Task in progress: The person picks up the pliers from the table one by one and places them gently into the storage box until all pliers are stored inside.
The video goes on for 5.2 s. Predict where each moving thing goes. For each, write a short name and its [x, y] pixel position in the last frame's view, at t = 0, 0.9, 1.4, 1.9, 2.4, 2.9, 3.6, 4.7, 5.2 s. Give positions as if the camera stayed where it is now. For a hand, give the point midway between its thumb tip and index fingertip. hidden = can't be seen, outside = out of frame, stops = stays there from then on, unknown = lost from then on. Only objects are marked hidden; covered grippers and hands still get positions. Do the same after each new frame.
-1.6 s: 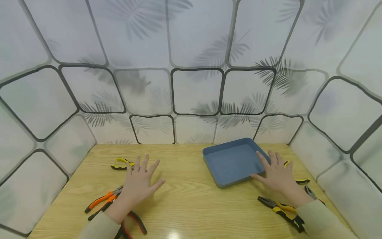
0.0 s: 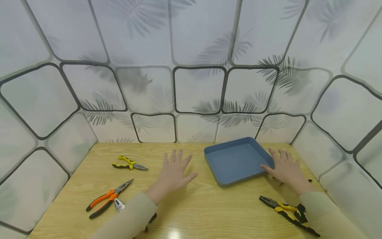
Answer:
blue plastic tray: [238, 161] [238, 161] [238, 161] [237, 161] [234, 161] [231, 162] [228, 164] [221, 165] [217, 167]
left hand: [195, 164] [209, 160] [213, 163] [212, 163] [209, 163] unknown
right hand: [264, 157] [266, 156] [265, 157] [265, 158] [263, 159] [260, 161] [257, 164] [252, 165] [249, 166]

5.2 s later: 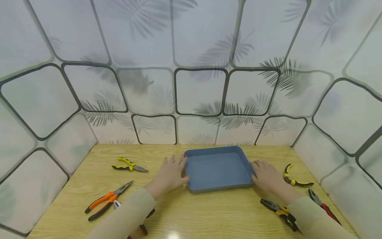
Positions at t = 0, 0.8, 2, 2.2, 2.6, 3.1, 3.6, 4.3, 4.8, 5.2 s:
blue plastic tray: [218, 169] [212, 171] [205, 172] [205, 172] [203, 173] [202, 173] stops
right hand: [250, 168] [245, 171] [239, 174] [239, 175] [237, 175] [235, 177] [234, 178] stops

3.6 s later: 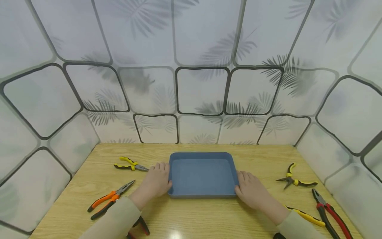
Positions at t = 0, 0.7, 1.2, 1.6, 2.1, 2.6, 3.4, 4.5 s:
right hand: [236, 178] [235, 178] [237, 180] [237, 180] [236, 180] [237, 175] [243, 175] [262, 173]

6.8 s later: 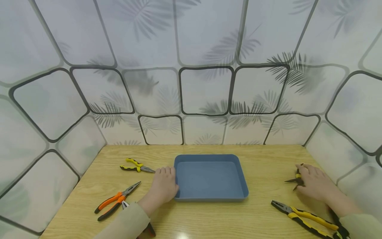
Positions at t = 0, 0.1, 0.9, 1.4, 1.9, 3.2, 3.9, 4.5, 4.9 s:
small yellow-black needle-nose pliers with open jaws: [302, 179] [302, 179] [302, 179] [303, 179] [303, 179] [301, 176] [300, 175] [300, 171] [297, 167]
right hand: [297, 175] [298, 175] [302, 175] [301, 175] [299, 175] [297, 177] [296, 175] [295, 170] [293, 168]

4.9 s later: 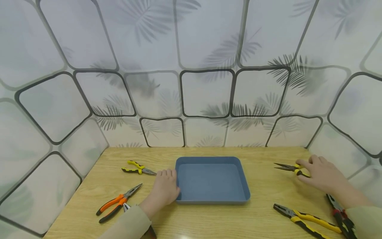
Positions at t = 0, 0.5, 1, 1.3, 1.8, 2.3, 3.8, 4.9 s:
small yellow-black needle-nose pliers with open jaws: [299, 170] [293, 169] [286, 169] [280, 170] [272, 172] [265, 174] [244, 179] [234, 183]
right hand: [295, 170] [289, 170] [282, 170] [277, 171] [268, 172] [262, 174] [242, 178] [234, 182]

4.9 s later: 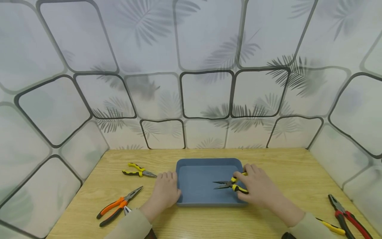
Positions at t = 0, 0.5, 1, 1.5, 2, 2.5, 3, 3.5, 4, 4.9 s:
small yellow-black needle-nose pliers with open jaws: [235, 184] [231, 186] [227, 188] [225, 190] [222, 190] stops
right hand: [235, 183] [230, 185] [226, 187] [225, 189] [221, 190] [219, 189] [219, 183] [222, 182] [228, 182] [238, 186]

